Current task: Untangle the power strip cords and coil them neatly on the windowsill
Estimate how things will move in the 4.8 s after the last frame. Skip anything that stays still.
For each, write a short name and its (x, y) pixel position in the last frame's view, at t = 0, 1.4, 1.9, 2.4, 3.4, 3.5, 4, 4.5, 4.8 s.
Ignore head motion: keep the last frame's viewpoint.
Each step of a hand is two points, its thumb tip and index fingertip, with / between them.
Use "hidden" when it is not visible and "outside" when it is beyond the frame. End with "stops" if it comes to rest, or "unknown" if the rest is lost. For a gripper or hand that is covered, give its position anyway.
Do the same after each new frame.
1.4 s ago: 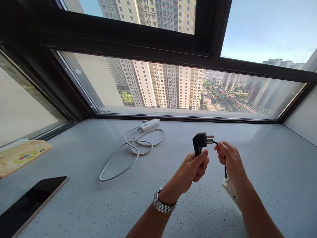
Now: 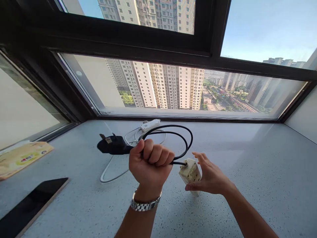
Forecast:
cream power strip with black cord: (189, 172) (204, 157) (201, 151) (199, 146) (221, 156) (227, 156) (269, 161) (266, 162) (267, 158)
left hand: (146, 140)/(144, 160) (191, 141)/(188, 152) unknown
right hand: (186, 192)/(191, 153) (208, 160)/(195, 154) (210, 149)/(214, 131) (214, 143)/(196, 150) (221, 151)/(219, 157) (225, 152)/(223, 157) (268, 157)/(268, 162) (270, 155)/(265, 153) (253, 161)/(258, 154)

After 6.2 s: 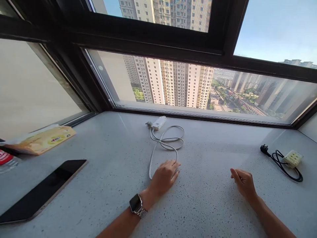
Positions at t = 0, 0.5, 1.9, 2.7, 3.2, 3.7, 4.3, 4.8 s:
white power strip with grey cord: (159, 124) (164, 139) (165, 137) (168, 135) (166, 137) (169, 135) (173, 136) (173, 133)
left hand: (178, 170)/(182, 166) (172, 159)/(166, 166) unknown
right hand: (230, 171)/(236, 184) (232, 170)/(238, 183) (230, 141)/(234, 151) (217, 174)/(213, 141) (187, 164)/(189, 167) (233, 134)/(229, 144) (237, 159)/(211, 152) (187, 161)/(201, 141)

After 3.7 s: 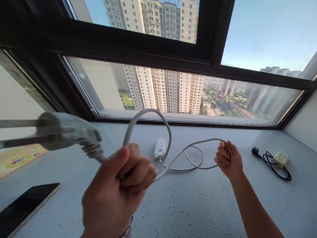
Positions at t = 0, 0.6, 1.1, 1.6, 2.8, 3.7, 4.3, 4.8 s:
white power strip with grey cord: (160, 148) (164, 149) (165, 145) (163, 149) (184, 152) (224, 186) (222, 188) (212, 184)
left hand: (151, 150)/(139, 173) (214, 161)/(203, 171) (142, 134)/(145, 161) (38, 139)/(70, 174) (185, 146)/(180, 165) (147, 139)/(143, 156) (205, 161)/(200, 174) (200, 156)/(196, 167)
right hand: (226, 141)/(222, 151) (230, 169)/(204, 162) (181, 173)/(195, 149) (216, 151)/(214, 161) (216, 162)/(212, 169) (204, 160)/(211, 168) (209, 151)/(212, 158) (200, 157)/(206, 163)

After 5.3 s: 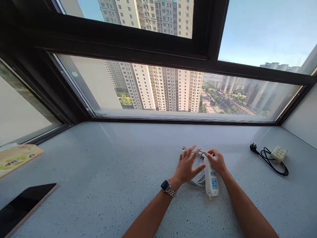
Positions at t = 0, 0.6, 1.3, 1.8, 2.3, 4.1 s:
white power strip with grey cord: (211, 178) (217, 175) (226, 175) (206, 170) (240, 182) (277, 190)
left hand: (204, 165)/(200, 148) (205, 188)/(205, 165) (205, 188)/(203, 161) (205, 188)/(207, 167) (212, 184)/(209, 167) (203, 169)/(195, 179)
right hand: (206, 152)/(207, 156) (215, 149)/(215, 155) (213, 155)/(216, 152) (210, 157)/(213, 153) (203, 159)/(205, 154) unknown

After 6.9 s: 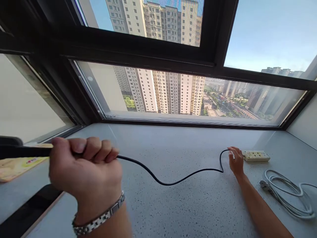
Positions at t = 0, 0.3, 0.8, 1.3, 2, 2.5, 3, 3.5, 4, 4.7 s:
cream power strip with black cord: (256, 156) (257, 157) (255, 156) (262, 164) (241, 169) (246, 165) (248, 163) (228, 171) (220, 170) (218, 172)
left hand: (76, 134)/(89, 152) (130, 125)/(130, 147) (83, 138)/(78, 169) (206, 144)/(199, 154) (103, 132)/(100, 146) (123, 129)/(121, 140) (116, 130)/(109, 149) (205, 143)/(200, 158) (194, 138)/(186, 151) (188, 148)/(183, 155)
right hand: (228, 151)/(225, 149) (181, 186)/(183, 164) (210, 152)/(217, 163) (193, 171)/(197, 176) (207, 167)/(216, 170) (207, 157)/(212, 165) (211, 156)/(220, 163) (203, 159)/(205, 169) (184, 172)/(190, 174) (184, 178)/(185, 170)

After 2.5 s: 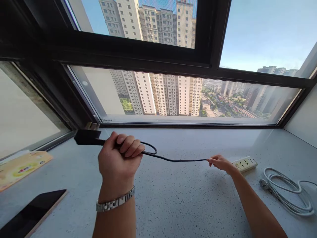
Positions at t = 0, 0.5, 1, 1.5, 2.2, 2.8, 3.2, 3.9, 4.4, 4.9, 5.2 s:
cream power strip with black cord: (244, 165) (245, 163) (225, 172) (218, 171) (217, 173) (211, 166) (200, 160) (207, 155) (233, 147) (248, 143) (248, 143)
left hand: (119, 134)/(116, 145) (111, 135)/(104, 155) (203, 144)/(199, 159) (191, 140)/(184, 153) (187, 150)/(182, 157) (182, 157)/(175, 163) (181, 157)/(176, 163) (188, 158)/(183, 170) (188, 156)/(183, 167) (191, 157)/(184, 166) (197, 163)/(193, 167)
right hand: (206, 157)/(211, 166) (210, 156)/(219, 164) (201, 161)/(204, 170) (183, 174)/(189, 176) (184, 180)/(184, 172) (206, 177)/(198, 167) (201, 172)/(190, 166) (190, 174)/(189, 168) (219, 153)/(218, 150) (259, 190)/(255, 178) (263, 185)/(256, 176)

